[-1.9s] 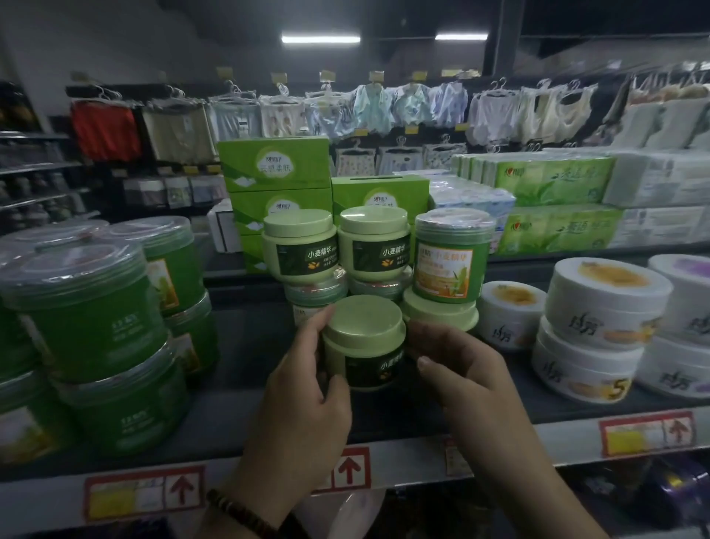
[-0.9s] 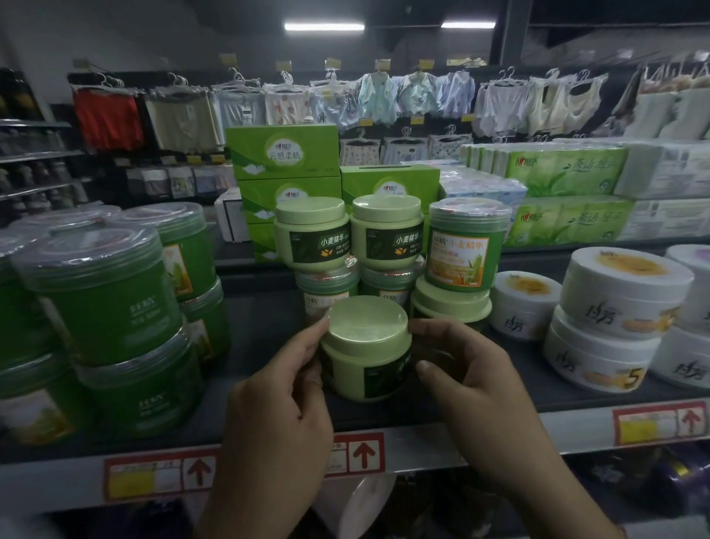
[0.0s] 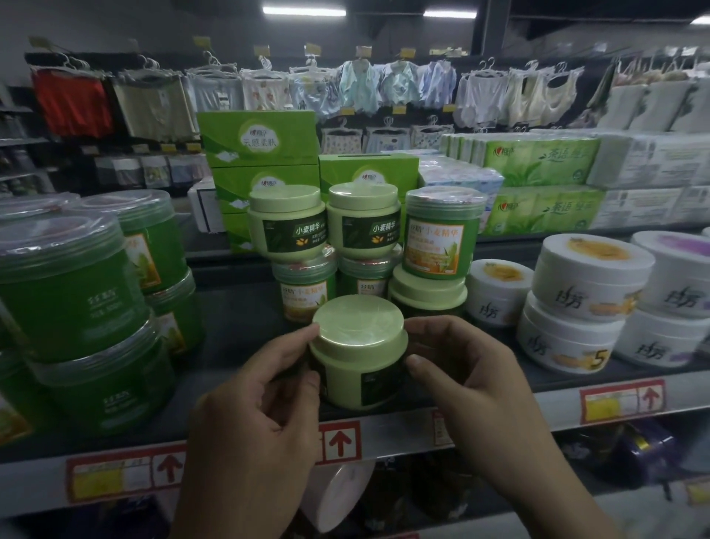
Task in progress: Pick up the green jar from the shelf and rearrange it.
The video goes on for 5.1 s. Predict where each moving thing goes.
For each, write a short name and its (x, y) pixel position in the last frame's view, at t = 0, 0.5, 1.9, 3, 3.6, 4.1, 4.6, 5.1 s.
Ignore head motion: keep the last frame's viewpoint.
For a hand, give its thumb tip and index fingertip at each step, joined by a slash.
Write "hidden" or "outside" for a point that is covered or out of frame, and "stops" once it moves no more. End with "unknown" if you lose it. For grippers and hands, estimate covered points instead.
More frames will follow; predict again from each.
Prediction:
green jar with clear lid and orange label: (442, 232) (442, 232) (452, 229) (454, 213) (415, 194) (338, 182) (238, 219) (208, 282)
left hand: (317, 380)/(328, 328) (365, 321)/(367, 289) (458, 239)/(447, 195) (419, 263)/(435, 183) (375, 247)/(364, 153) (303, 251)/(280, 132) (206, 288)/(163, 169) (208, 319)/(152, 238)
right hand: (414, 363)/(403, 333) (459, 300)/(456, 279) (463, 240)/(477, 193) (468, 262)/(473, 188) (435, 245)/(446, 160) (374, 242)/(383, 148) (295, 269)/(296, 208) (255, 302)/(250, 231)

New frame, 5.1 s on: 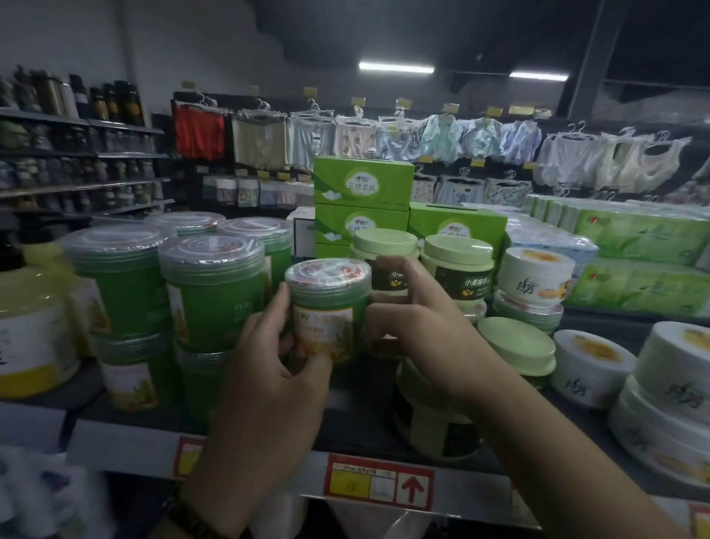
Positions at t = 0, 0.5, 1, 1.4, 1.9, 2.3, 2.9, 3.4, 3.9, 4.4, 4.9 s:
green jar with clear lid and orange label: (328, 309) (323, 334) (322, 350) (322, 348) (323, 346) (323, 337) (323, 328) stops
left hand: (322, 341)/(290, 264) (328, 360)/(291, 291) (343, 382)/(286, 312) (349, 391)/(307, 311) (357, 400)/(305, 330) (364, 382)/(316, 310) (369, 368)/(320, 304) (368, 369)/(322, 303) (370, 364)/(357, 315) (385, 281)/(354, 234) (414, 271)/(356, 224)
right hand: (368, 335)/(364, 269) (336, 338)/(342, 304) (331, 340)/(343, 320) (354, 340)/(346, 320) (361, 347)/(327, 312) (360, 347)/(339, 330) (361, 344)/(343, 321) (364, 345)/(344, 313) (383, 321)/(351, 302) (447, 269)/(430, 244) (424, 288)/(410, 268)

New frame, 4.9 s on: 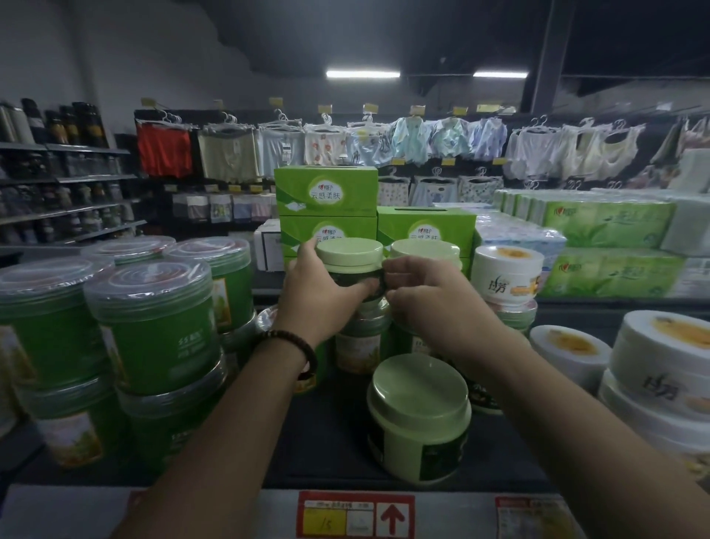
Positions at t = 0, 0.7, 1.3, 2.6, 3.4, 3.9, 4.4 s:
pale green jar with black label: (351, 273) (349, 273) (354, 248) (533, 314) (556, 396) (549, 413) (547, 423)
left hand: (380, 280)/(318, 235) (379, 282)/(322, 239) (391, 257)/(325, 208) (605, 350)/(499, 256) (638, 476)/(541, 322) (599, 474)/(542, 339) (600, 477)/(541, 356)
right hand: (390, 299)/(374, 278) (394, 307)/(372, 277) (404, 284)/(388, 240) (561, 377)/(590, 293) (567, 471)/(613, 384) (553, 503)/(607, 401) (542, 535)/(590, 426)

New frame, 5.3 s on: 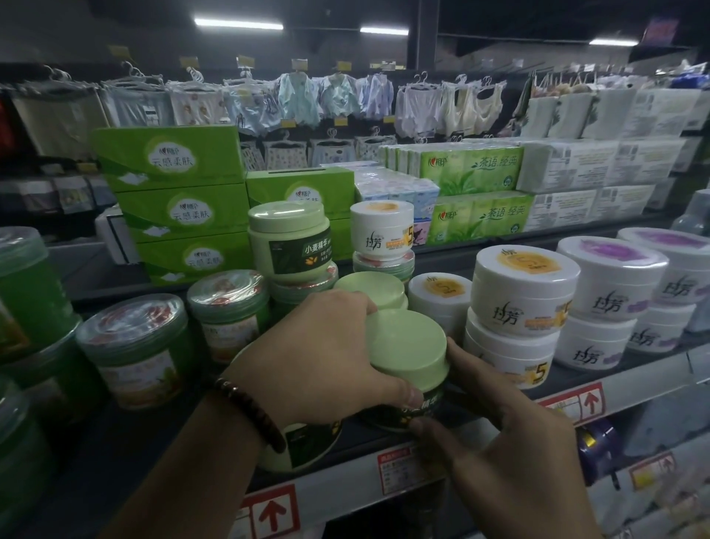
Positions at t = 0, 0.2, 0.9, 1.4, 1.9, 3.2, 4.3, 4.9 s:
pale green jar with black label: (399, 368) (399, 369) (385, 379) stops
green jar with clear lid and orange label: (231, 315) (231, 315) (231, 315) (231, 315) (231, 315) (226, 319) (192, 260) (162, 231)
left hand: (428, 402)/(385, 310) (429, 399)/(382, 316) (422, 348)/(385, 304) (312, 285)/(296, 281) (248, 285)/(226, 258) (244, 299)/(236, 257) (233, 255)/(186, 206) (196, 219)/(153, 156)
right hand: (408, 451)/(428, 343) (402, 436)/(425, 338) (425, 401)/(430, 340) (389, 311)/(391, 275) (267, 271)/(252, 276) (259, 297)/(250, 300) (222, 277)/(227, 263) (177, 262)/(216, 198)

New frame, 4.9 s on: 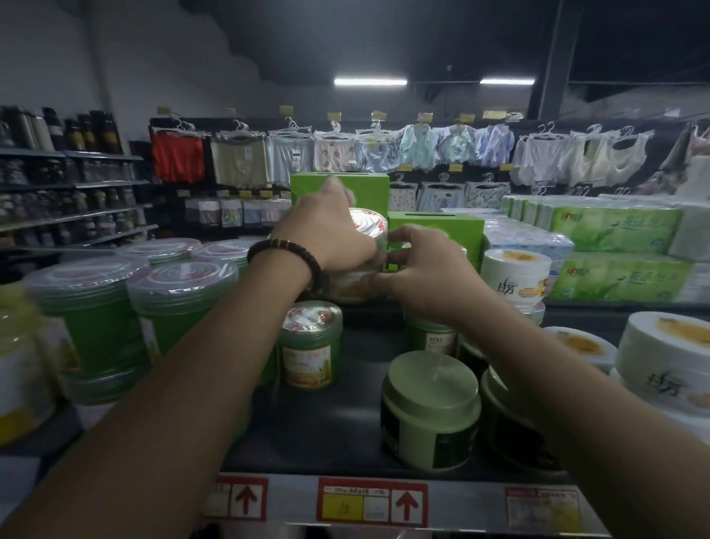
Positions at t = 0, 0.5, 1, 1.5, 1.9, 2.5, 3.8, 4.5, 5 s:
green jar with clear lid and orange label: (353, 256) (315, 274) (309, 283) (308, 286) (306, 285) (309, 283) stops
left hand: (374, 250)/(351, 201) (340, 274)/(314, 249) (334, 277)/(302, 255) (343, 270)/(315, 246) (342, 341)/(323, 303) (354, 375)/(290, 304) (356, 359)/(289, 301) (356, 364)/(319, 309) (362, 364)/(337, 325)
right hand: (359, 280)/(385, 235) (313, 290)/(341, 272) (310, 297)/(338, 276) (308, 319)/(336, 283) (316, 330)/(339, 314) (317, 339)/(329, 319) (299, 325)/(324, 306) (315, 343)/(331, 321) (333, 307)/(351, 313)

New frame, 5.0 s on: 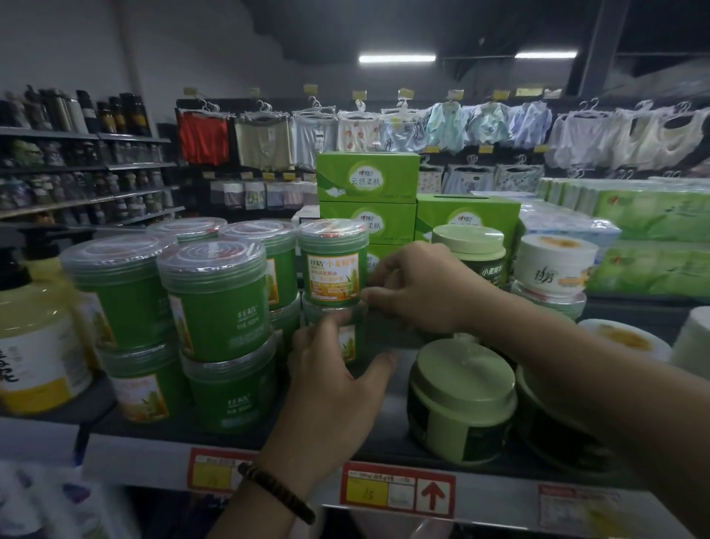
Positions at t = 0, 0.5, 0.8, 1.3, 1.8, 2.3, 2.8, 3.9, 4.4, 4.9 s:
pale green jar with black label: (469, 257) (469, 257) (469, 257) (469, 257) (468, 261) (467, 261) (468, 261) (471, 250) (474, 283) (473, 311)
left hand: (390, 350)/(365, 309) (424, 312)/(405, 286) (447, 294)/(421, 267) (468, 266)/(422, 226) (492, 264)/(431, 222) (496, 269)/(434, 222) (494, 270)/(436, 225) (504, 259)/(438, 205) (516, 305)/(445, 226) (519, 344)/(452, 258)
right hand: (360, 291)/(378, 297) (410, 238)/(431, 268) (475, 192)/(471, 240) (507, 226)/(513, 237) (491, 248)/(502, 264) (494, 258)/(496, 270) (494, 265)/(497, 262) (519, 258)/(512, 238) (534, 288)/(517, 270) (540, 331)/(513, 298)

